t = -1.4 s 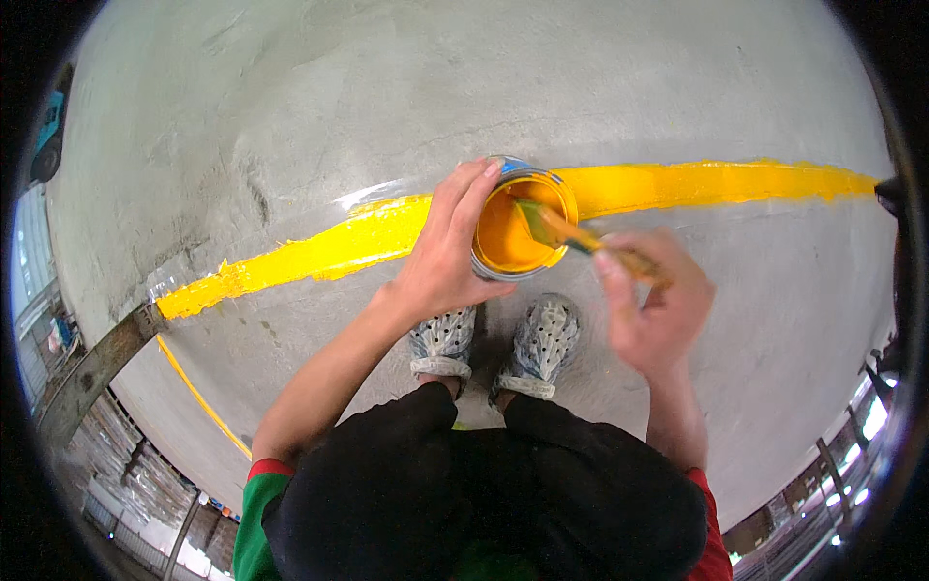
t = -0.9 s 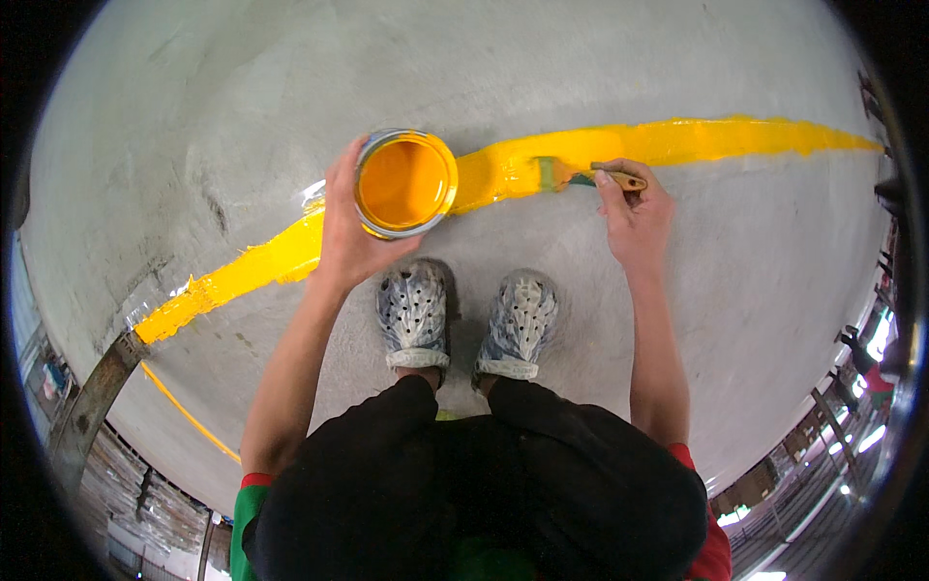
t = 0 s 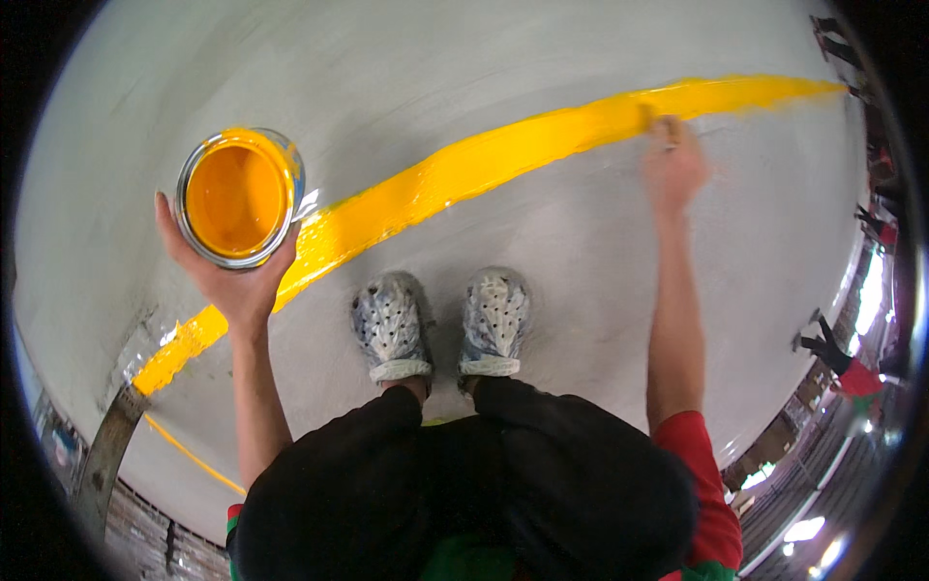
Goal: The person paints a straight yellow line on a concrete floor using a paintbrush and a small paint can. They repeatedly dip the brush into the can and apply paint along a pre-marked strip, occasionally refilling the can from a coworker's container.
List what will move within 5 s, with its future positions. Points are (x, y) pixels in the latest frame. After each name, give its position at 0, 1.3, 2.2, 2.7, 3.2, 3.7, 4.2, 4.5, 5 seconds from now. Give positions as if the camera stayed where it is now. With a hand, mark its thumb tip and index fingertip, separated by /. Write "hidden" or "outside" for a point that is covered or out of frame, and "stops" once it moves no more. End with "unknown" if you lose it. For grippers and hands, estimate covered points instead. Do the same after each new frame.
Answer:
blue can of yellow paint: (241, 196) (217, 144) (532, 14) (625, 81) (701, 93) (653, 74) (702, 31) (721, 26) (734, 25)
paintbrush: (658, 125) (659, 109) (752, 103) (769, 107) (757, 97) (746, 97) (700, 104) (777, 94) (726, 94)
left hand: (288, 223)/(162, 199) (264, 168)/(116, 168) (545, 73)/outside (621, 139)/(605, 22) (686, 135)/(700, 44) (658, 119)/(638, 27) (698, 82)/outside (715, 67)/outside (730, 60)/outside
right hand: (660, 120)/(662, 115) (669, 111)/(667, 109) (748, 102)/(751, 95) (799, 124)/(799, 109) (791, 105)/(787, 94) (757, 100)/(756, 96) (705, 107)/(699, 101) (777, 94)/(776, 90) (733, 96)/(728, 92)

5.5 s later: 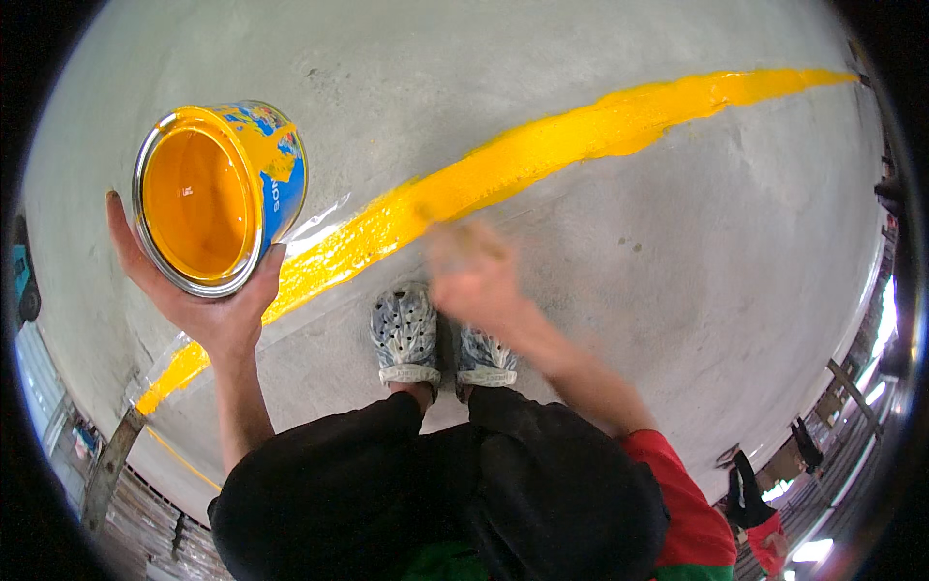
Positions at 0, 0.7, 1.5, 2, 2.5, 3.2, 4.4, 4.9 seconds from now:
blue can of yellow paint: (219, 196) (239, 200) (532, 145) (456, 157) (534, 68) (521, 53) outside outside
paintbrush: (443, 229) (420, 242) (669, 126) (737, 106) (642, 127) (674, 116) (713, 120) (745, 101)
left hand: (270, 239)/(120, 198) (288, 243)/(153, 193) (524, 201)/(495, 86) (503, 215)/(359, 120) (571, 138)/outside (553, 117)/outside (536, 23)/outside (660, 39)/outside
right hand: (439, 256)/(431, 234) (450, 242)/(448, 222) (729, 131)/(720, 116) (734, 109)/(738, 101) (656, 128)/(653, 121) (687, 123)/(683, 116) (720, 134)/(719, 121) (747, 120)/(746, 106)

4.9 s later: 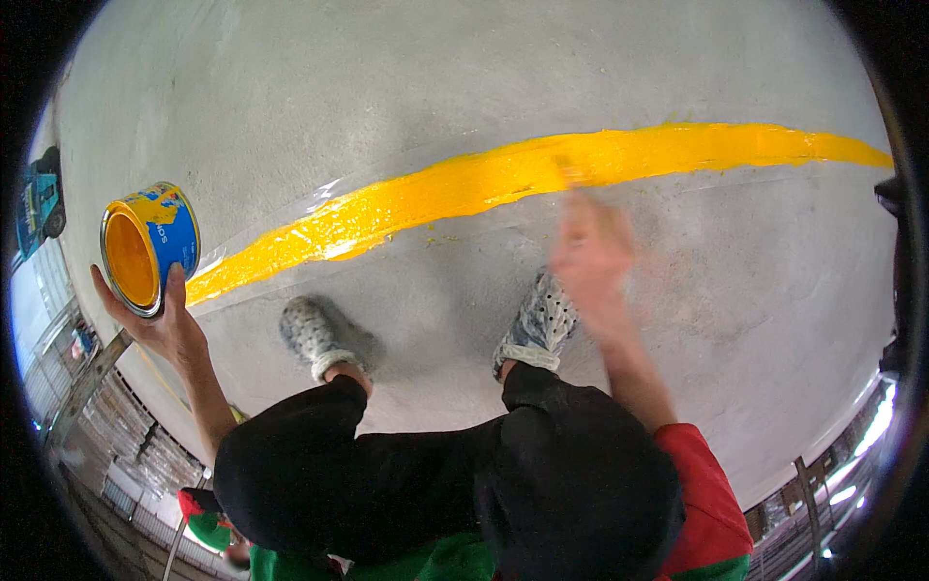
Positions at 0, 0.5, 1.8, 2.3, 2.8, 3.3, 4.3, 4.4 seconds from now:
blue can of yellow paint: (149, 248) (192, 131) (218, 118) stops
paintbrush: (573, 184) (667, 183) (704, 180) (583, 184) (499, 214) (545, 195) (554, 188) (552, 184)
left hand: (172, 260)/(97, 266) (229, 157)/(103, 149) (240, 159)/(121, 127) (246, 158)/(123, 114) (243, 152)/(114, 120) stops
right hand: (567, 216)/(568, 193) (664, 200)/(666, 185) (698, 187)/(707, 172) (591, 199)/(595, 185) (516, 235)/(514, 221) (558, 206)/(553, 192) (567, 202)/(561, 186) (568, 198)/(563, 182)

